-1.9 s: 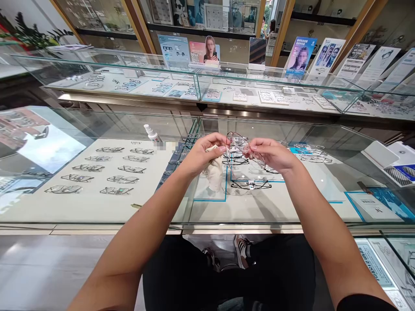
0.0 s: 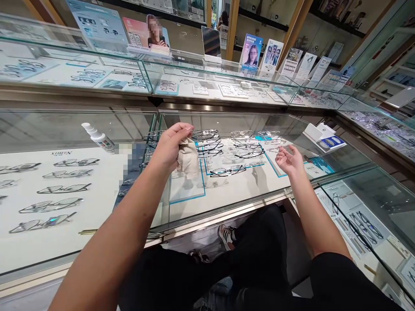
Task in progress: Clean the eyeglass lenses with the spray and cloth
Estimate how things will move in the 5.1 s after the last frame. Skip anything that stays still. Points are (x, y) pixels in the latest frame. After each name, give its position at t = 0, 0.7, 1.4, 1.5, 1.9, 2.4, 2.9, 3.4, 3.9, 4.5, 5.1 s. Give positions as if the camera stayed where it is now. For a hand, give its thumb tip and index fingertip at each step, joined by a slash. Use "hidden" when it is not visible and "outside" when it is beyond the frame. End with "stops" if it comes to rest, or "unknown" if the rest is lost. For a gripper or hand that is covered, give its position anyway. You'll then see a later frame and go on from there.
pink-framed eyeglasses: (280, 158) (278, 149) stops
round thin metal eyeglasses: (278, 143) (278, 143) (282, 133) (284, 132) (256, 120) (215, 130) (213, 140) (210, 147) (204, 142) (207, 141) (209, 144)
beige cleaning cloth: (187, 160) (187, 159) (186, 160) (186, 161) (185, 160) (186, 162) (192, 169) (196, 172) (192, 170) (192, 169) (180, 167)
left hand: (194, 129)/(191, 130) (191, 129)/(189, 130) (203, 140)/(181, 142) (204, 139)/(180, 143) (205, 138)/(174, 145) (206, 141)/(178, 148) (212, 146)/(184, 152) (216, 152)/(209, 152) (209, 142)/(203, 146) (208, 142)/(203, 146) (177, 138)/(169, 145)
right hand: (287, 146)/(285, 145) (290, 126)/(289, 127) (290, 121)/(289, 122) (294, 116)/(293, 117) (265, 99)/(266, 103) (231, 117)/(233, 127) (231, 119)/(237, 133) (228, 127)/(231, 139) (209, 142)/(210, 144) (212, 141)/(211, 143) (217, 148)/(220, 153)

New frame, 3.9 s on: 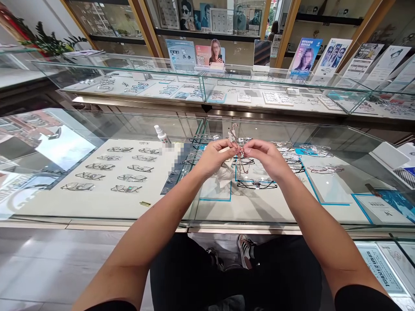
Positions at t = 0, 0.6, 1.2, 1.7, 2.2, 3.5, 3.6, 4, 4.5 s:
round thin metal eyeglasses: (237, 150) (241, 150) (242, 152) (247, 148) (278, 126) (275, 131) (275, 131) (272, 133) (251, 140)
beige cleaning cloth: (222, 175) (223, 175) (212, 171) (216, 171) (219, 169) (210, 160) stops
small white spray bottle: (163, 136) (163, 136) (163, 136) (163, 136) (163, 136) (161, 133) (164, 135) (176, 122) (203, 141)
left hand: (243, 150)/(236, 153) (242, 150)/(237, 153) (215, 143)/(207, 148) (225, 139)/(228, 142) (232, 136)/(226, 146) (172, 135)/(149, 125) (174, 138)/(157, 130) (193, 119)/(189, 121) (181, 115)/(204, 149)
right hand: (243, 151)/(243, 153) (246, 149)/(244, 151) (249, 158)/(252, 163) (254, 150)/(253, 155) (278, 127)/(276, 132) (280, 128)/(278, 135) (280, 128)/(277, 135) (275, 131)/(272, 134) (253, 142)/(251, 145)

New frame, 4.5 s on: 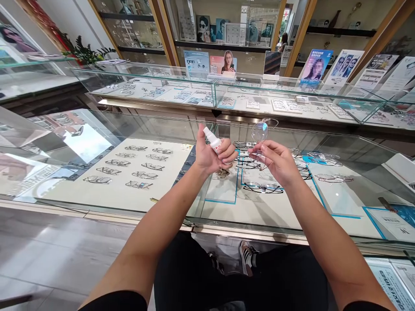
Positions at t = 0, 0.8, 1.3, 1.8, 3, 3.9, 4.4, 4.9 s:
round thin metal eyeglasses: (259, 144) (243, 150) (252, 146) (253, 145) (255, 145) (261, 141) (264, 137) (263, 137)
beige cleaning cloth: (224, 171) (224, 171) (224, 171) (224, 171) (224, 171) (225, 159) (251, 173) (252, 181)
small white spray bottle: (215, 143) (230, 151) (238, 163) (212, 140) hidden (181, 141) stops
left hand: (196, 119)/(214, 150) (235, 139)/(230, 161) (248, 155)/(232, 172) (205, 117)/(215, 143) (164, 127)/(160, 126) (211, 139)/(210, 141) (249, 163)/(244, 163) (250, 181)/(247, 178)
right hand: (261, 146)/(259, 149) (246, 157)/(241, 157) (256, 147)/(250, 147) (257, 146)/(251, 146) (259, 145)/(253, 145) (265, 140)/(259, 140) stops

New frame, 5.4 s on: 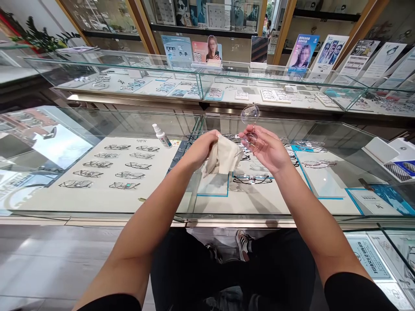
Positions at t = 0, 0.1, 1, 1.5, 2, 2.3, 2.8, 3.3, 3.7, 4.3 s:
beige cleaning cloth: (222, 155) (223, 152) (232, 157) (232, 162) (233, 165) (233, 164) (231, 157) (232, 163) stops
left hand: (221, 140)/(218, 142) (219, 135)/(214, 138) (227, 143)/(221, 144) (241, 143)/(230, 141) (247, 154)/(244, 152) (247, 152)/(237, 148) (232, 138)/(233, 135) (243, 148)/(240, 144) (246, 153)/(245, 148) (245, 154)/(243, 148)
right hand: (254, 128)/(248, 129) (254, 129)/(248, 129) (252, 129)/(248, 128) (245, 134)/(241, 132) (244, 136)/(241, 135) (244, 137)/(242, 136) (246, 136)/(245, 134) (243, 137)/(242, 136) stops

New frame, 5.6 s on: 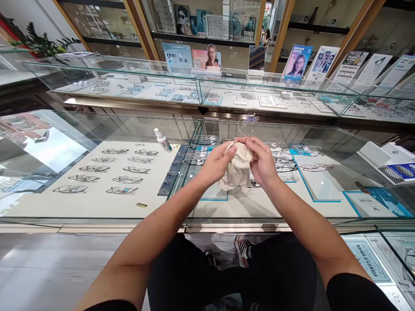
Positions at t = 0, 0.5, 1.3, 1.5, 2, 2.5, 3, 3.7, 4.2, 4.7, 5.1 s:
round thin metal eyeglasses: (245, 138) (230, 129) (240, 140) (240, 140) (245, 135) (238, 149) (236, 151) (234, 159) (238, 155) (236, 156) (231, 159)
beige cleaning cloth: (237, 166) (222, 164) (230, 166) (229, 166) (225, 158) (222, 160) (226, 160) (225, 168) (229, 164) (232, 167) (224, 169)
left hand: (241, 146)/(242, 153) (230, 134)/(225, 145) (246, 152)/(234, 153) (237, 144)/(230, 156) (217, 126)/(224, 140) (219, 130)/(226, 146) (234, 149)/(232, 144) (230, 139)/(229, 154) (239, 154)/(233, 148) (231, 146)/(232, 144) (226, 135)/(226, 151)
right hand: (245, 141)/(241, 143) (246, 139)/(246, 143) (239, 145)/(238, 146) (238, 146)/(236, 147) (247, 143)/(246, 147) (236, 154)/(237, 160) (237, 153)/(238, 158) (228, 162)/(227, 166) (235, 156)/(234, 160) (236, 153)/(236, 158) (228, 159)/(228, 165)

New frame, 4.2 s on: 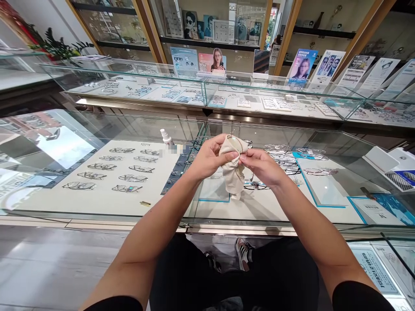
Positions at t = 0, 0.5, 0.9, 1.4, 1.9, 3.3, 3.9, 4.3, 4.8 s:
round thin metal eyeglasses: (241, 156) (240, 157) (234, 160) (236, 158) (240, 156) (244, 155) (246, 144) (266, 63) (257, 67)
beige cleaning cloth: (233, 165) (235, 168) (227, 169) (228, 169) (234, 162) (219, 152) (217, 144) (187, 60) (196, 77)
left hand: (242, 156)/(236, 149) (235, 147)/(236, 145) (230, 137)/(230, 152) (239, 145)/(230, 151) (240, 151)/(237, 141) (244, 163)/(233, 132) (243, 150)/(233, 125) (243, 72)/(207, 7) (247, 83)/(220, 45)
right hand: (239, 157)/(238, 161) (240, 154)/(240, 160) (232, 160)/(231, 166) (233, 159)/(231, 166) (240, 152)/(238, 159) (250, 150)/(252, 160) (266, 130)/(258, 138) (381, 29)/(328, 68) (273, 91)/(296, 47)

